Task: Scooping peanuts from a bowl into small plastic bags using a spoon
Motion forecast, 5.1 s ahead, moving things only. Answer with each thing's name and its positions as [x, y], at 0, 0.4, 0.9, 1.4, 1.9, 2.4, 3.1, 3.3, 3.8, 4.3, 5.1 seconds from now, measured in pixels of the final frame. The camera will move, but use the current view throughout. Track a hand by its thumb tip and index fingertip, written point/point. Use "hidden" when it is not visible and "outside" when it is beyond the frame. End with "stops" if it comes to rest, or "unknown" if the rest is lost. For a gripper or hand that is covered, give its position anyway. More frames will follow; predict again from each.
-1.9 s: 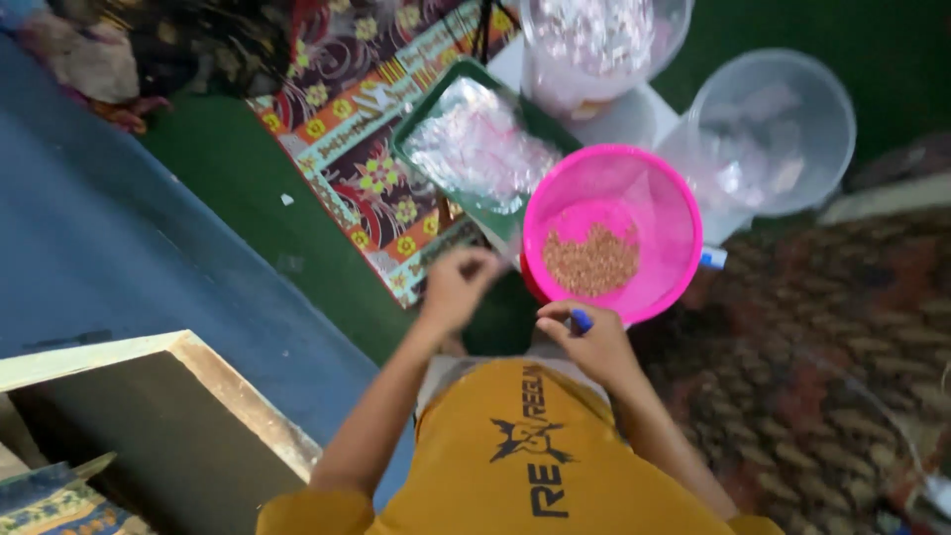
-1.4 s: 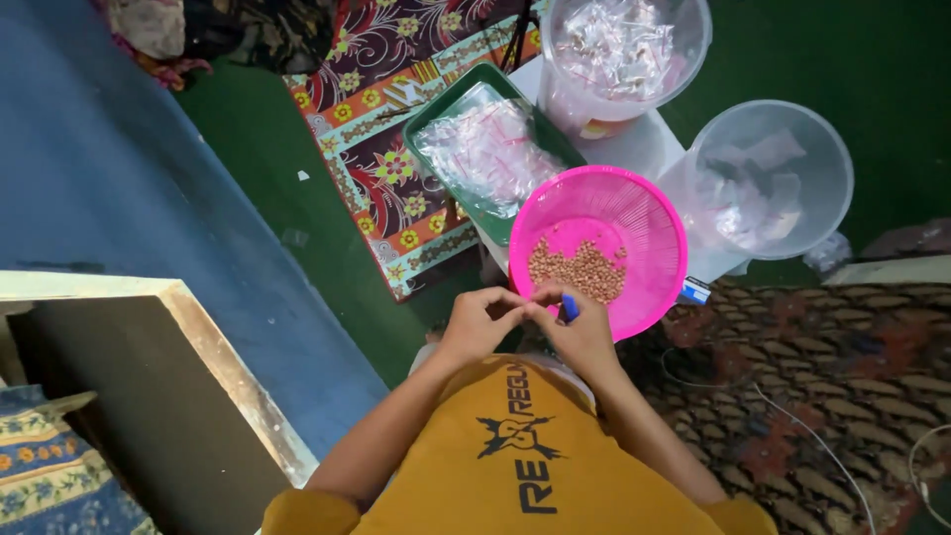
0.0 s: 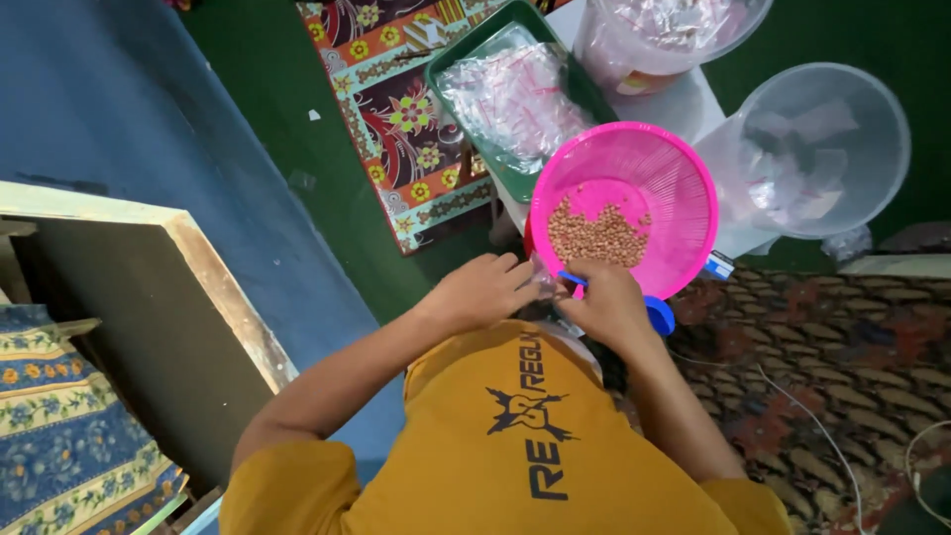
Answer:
blue plastic spoon: [615, 297] [672, 213] [599, 215] [617, 224] [650, 236] [655, 261] [587, 272] [601, 277] [601, 288] [855, 281] [617, 325]
small clear plastic bag: [544, 282] [440, 250] [451, 258] [481, 249] [572, 214] [583, 204] [535, 262] [553, 270] [540, 270] hidden hidden
left hand: [525, 295]/[532, 285] [434, 258]/[438, 247] [444, 266]/[445, 258] [478, 256]/[479, 248] [566, 216]/[556, 199] [567, 211]/[569, 201] [527, 267]/[531, 260] [546, 269]/[548, 267] [532, 276]/[537, 269] [465, 282]/[472, 262] [486, 215]/[487, 204]
right hand: [556, 292]/[559, 285] [715, 222]/[696, 207] [608, 240]/[609, 223] [640, 251]/[633, 234] [670, 294]/[665, 265] [672, 343]/[669, 305] [536, 268]/[545, 259] [554, 272]/[562, 265] [538, 277]/[541, 275] outside/[913, 339] [570, 309]/[568, 298]

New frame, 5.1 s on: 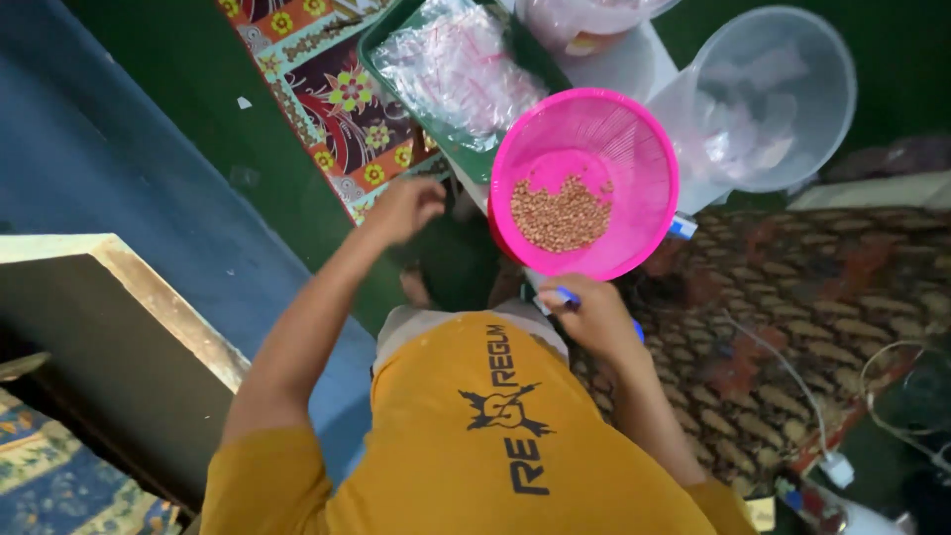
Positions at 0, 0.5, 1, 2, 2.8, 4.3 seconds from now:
blue plastic spoon: [591, 311] [567, 369] [617, 347] [573, 271] [508, 244] [569, 274]
small clear plastic bag: hidden hidden hidden [517, 233] [468, 241] [450, 279]
left hand: [446, 209]/[446, 197] [475, 108]/[498, 85] [471, 113]/[474, 109] [507, 253]/[514, 216] [472, 251]/[465, 241] [439, 286]/[447, 282]
right hand: [544, 300]/[541, 289] [524, 351]/[517, 342] [573, 335]/[560, 324] [534, 236]/[537, 229] [461, 258]/[473, 247] [559, 234]/[550, 244]

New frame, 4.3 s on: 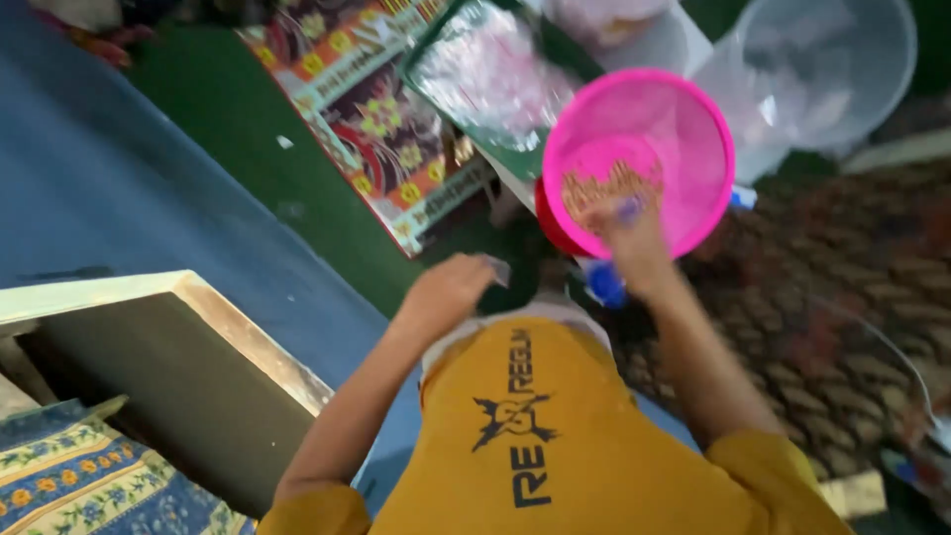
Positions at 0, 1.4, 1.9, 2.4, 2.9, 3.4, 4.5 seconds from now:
blue plastic spoon: [615, 248] [651, 181] [699, 184] [652, 207] [645, 240] [652, 244] [889, 40]
small clear plastic bag: [495, 270] [512, 220] [587, 191] [586, 176] [596, 232] [591, 240] outside
left hand: [485, 278]/[492, 273] [505, 231]/[504, 226] [583, 197]/[584, 188] [582, 184]/[571, 173] [580, 242]/[583, 220] [582, 246]/[578, 243] [519, 262]/[518, 249]
right hand: [600, 209]/[592, 221] [675, 208]/[672, 194] [734, 216]/[725, 199] [668, 261]/[670, 244] [602, 246]/[620, 215] [592, 243]/[592, 239] [900, 15]/outside

